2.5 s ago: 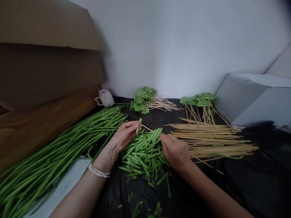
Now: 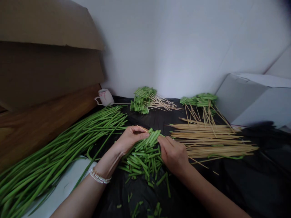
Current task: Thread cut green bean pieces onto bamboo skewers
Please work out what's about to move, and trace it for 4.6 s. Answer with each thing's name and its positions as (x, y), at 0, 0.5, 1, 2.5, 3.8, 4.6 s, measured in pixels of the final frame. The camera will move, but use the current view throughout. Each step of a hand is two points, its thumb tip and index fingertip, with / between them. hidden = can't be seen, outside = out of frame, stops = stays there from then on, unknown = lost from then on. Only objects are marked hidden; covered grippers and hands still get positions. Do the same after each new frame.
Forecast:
left hand: (150, 135)/(149, 134) (143, 129)/(143, 130) (141, 140)/(142, 138) (141, 126)/(141, 123) (140, 125)/(139, 123) (143, 126)/(141, 126)
right hand: (163, 142)/(157, 138) (165, 139)/(160, 135) (166, 138)/(161, 133) (165, 139)/(160, 136) stops

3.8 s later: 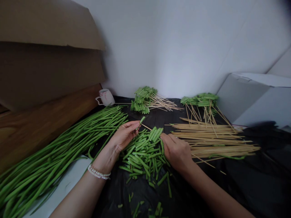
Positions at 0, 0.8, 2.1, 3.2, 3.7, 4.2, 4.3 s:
cut green bean piece: (141, 121) (143, 122) (150, 129) stops
left hand: (141, 124)/(140, 122) (143, 126)/(142, 125) (150, 134)/(150, 134) (141, 127)/(142, 126) (142, 125)/(141, 123) stops

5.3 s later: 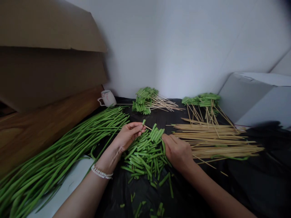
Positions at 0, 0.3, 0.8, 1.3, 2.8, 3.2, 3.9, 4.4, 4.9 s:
cut green bean piece: (143, 124) (144, 125) (146, 126) (152, 126) hidden hidden hidden hidden hidden

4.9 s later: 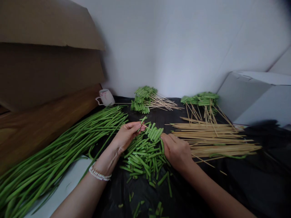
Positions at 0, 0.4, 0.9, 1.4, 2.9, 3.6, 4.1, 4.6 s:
cut green bean piece: (142, 122) (143, 122) (145, 124) (148, 126) hidden hidden hidden hidden
cut green bean piece: hidden hidden hidden hidden (140, 128) (134, 121) (139, 122) (141, 123)
left hand: (143, 125)/(144, 124) (143, 125)/(143, 125) (146, 127)/(146, 128) (148, 129)/(148, 131) (141, 124)/(139, 119) (138, 122)/(135, 117) (141, 124)/(141, 122) (142, 125)/(142, 123)

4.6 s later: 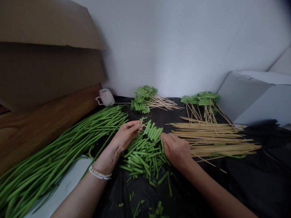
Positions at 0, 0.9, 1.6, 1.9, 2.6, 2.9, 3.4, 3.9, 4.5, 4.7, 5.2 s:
cut green bean piece: (141, 123) (141, 122) (142, 122) (143, 124) (146, 128) (146, 128) hidden hidden hidden hidden hidden
cut green bean piece: hidden hidden hidden hidden hidden hidden hidden hidden (138, 130) (138, 124) (145, 123)
left hand: (142, 125)/(142, 122) (142, 124)/(141, 122) (143, 125)/(141, 123) (144, 125)/(143, 124) (145, 129)/(144, 129) (146, 130)/(146, 128) (142, 125)/(141, 123) (139, 128)/(138, 125) (140, 133)/(142, 130) (136, 125)/(139, 124) (144, 126)/(145, 123)

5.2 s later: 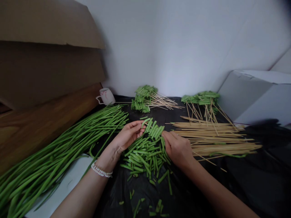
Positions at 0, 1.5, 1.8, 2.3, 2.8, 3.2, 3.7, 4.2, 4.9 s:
bamboo skewer with green bean pieces: (159, 131) (158, 132) (157, 133) (157, 132) (147, 123) (176, 105) (192, 104) stops
left hand: (144, 125)/(145, 122) (144, 125)/(145, 124) (144, 125)/(145, 124) (150, 131)/(149, 129) (130, 116)/(127, 115) (132, 116)/(133, 114) (132, 117)/(133, 116) (135, 118)/(136, 118) (141, 121)/(142, 121)
right hand: (166, 137)/(161, 134) (165, 138)/(160, 137) (164, 138)/(159, 137) (164, 138)/(159, 137) (171, 134)/(170, 137) (183, 121)/(182, 124) (187, 110)/(186, 111) (199, 115)/(196, 116) (188, 136)/(185, 140)

